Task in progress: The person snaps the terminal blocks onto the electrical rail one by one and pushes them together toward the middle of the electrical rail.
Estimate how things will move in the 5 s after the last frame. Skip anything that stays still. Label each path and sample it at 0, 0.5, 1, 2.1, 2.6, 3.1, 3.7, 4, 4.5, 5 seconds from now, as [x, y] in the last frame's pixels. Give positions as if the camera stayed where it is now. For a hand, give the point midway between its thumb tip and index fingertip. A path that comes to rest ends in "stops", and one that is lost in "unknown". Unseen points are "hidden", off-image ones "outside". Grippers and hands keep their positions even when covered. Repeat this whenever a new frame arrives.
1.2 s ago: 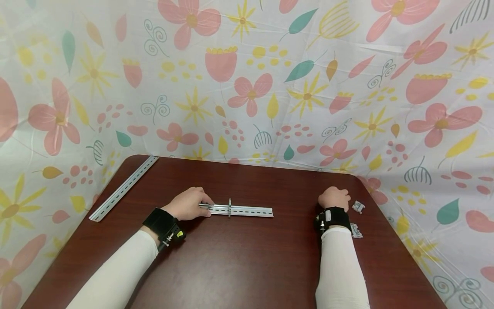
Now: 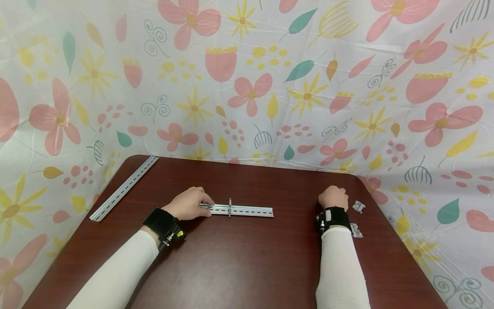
small gray terminal block: hidden hidden [313, 181] [280, 170] [263, 173] [246, 179] [230, 189] [226, 195] stops
left hand: [220, 211] [219, 211] [219, 211] [219, 211] [222, 201] [226, 191] [227, 189] [227, 190] stops
right hand: [336, 195] [332, 196] [321, 183] [288, 171] [272, 174] [255, 182] [239, 194] [236, 198] stops

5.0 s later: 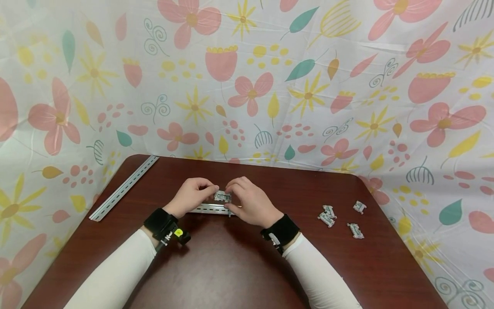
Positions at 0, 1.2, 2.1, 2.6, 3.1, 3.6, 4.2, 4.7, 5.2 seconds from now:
small gray terminal block: [222, 197] [224, 196] [237, 188] [242, 191] [241, 195] [241, 195] [239, 199] [236, 205] [233, 206]
left hand: [224, 192] [225, 194] [229, 198] [227, 206] [225, 209] stops
right hand: [233, 200] [236, 197] [249, 195] [253, 198] [252, 202] [250, 203] [249, 204] [248, 206] [247, 210]

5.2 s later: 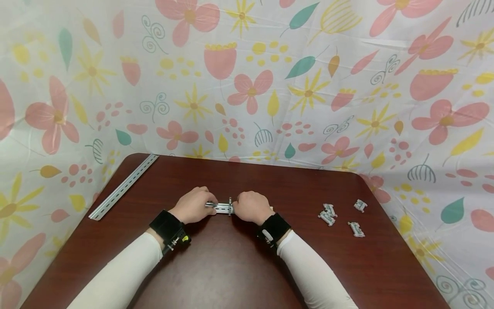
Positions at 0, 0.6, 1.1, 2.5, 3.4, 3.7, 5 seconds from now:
right hand: [247, 208] [247, 210] [247, 211] [244, 211] [241, 208] [241, 207] [277, 186]

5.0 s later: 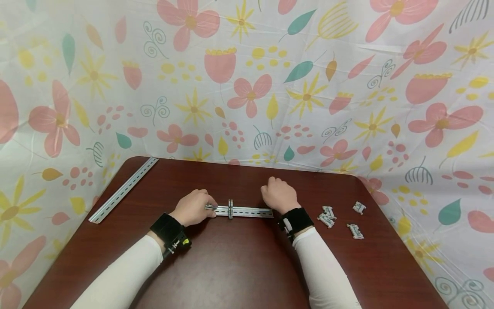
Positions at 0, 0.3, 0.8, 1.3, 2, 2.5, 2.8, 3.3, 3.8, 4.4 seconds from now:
right hand: [276, 188] [295, 182] [321, 185] [336, 195] [336, 200] [334, 203] [333, 204] [328, 204] [328, 209] [328, 204]

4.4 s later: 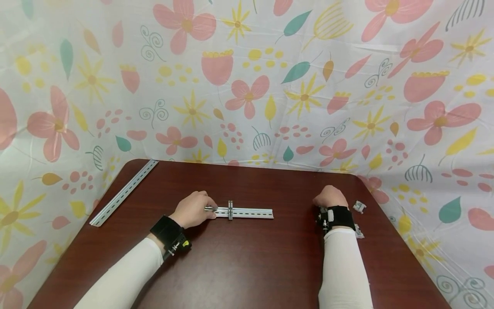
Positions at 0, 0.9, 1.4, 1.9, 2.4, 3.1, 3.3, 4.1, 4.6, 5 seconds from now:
small gray terminal block: hidden [306, 193] [289, 189] [279, 189] [264, 186] [241, 188] [236, 190] [228, 193] [227, 192] [227, 189]
left hand: [224, 213] [224, 213] [224, 213] [224, 213] [225, 207] [231, 199] [232, 198] [234, 201] [231, 198] [229, 196]
right hand: [327, 203] [312, 185] [296, 180] [288, 179] [273, 178] [253, 182] [248, 184] [241, 188] stops

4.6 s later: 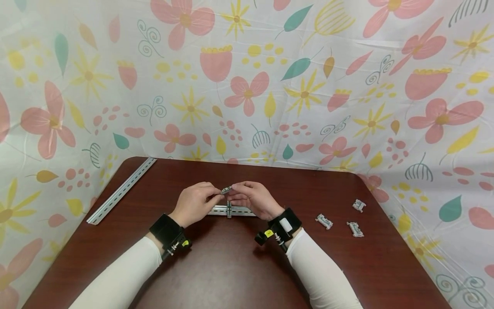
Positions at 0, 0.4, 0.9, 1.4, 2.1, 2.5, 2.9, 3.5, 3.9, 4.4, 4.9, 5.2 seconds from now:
small gray terminal block: [225, 191] [225, 188] [226, 190] [228, 192] [236, 189] [240, 192] [240, 196] [238, 203] [235, 206] stops
left hand: [229, 197] [228, 194] [228, 196] [230, 200] [229, 207] [228, 211] stops
right hand: [239, 188] [241, 185] [238, 188] [237, 195] [246, 191] [249, 192] [250, 199] [249, 204] [246, 205] [245, 206] stops

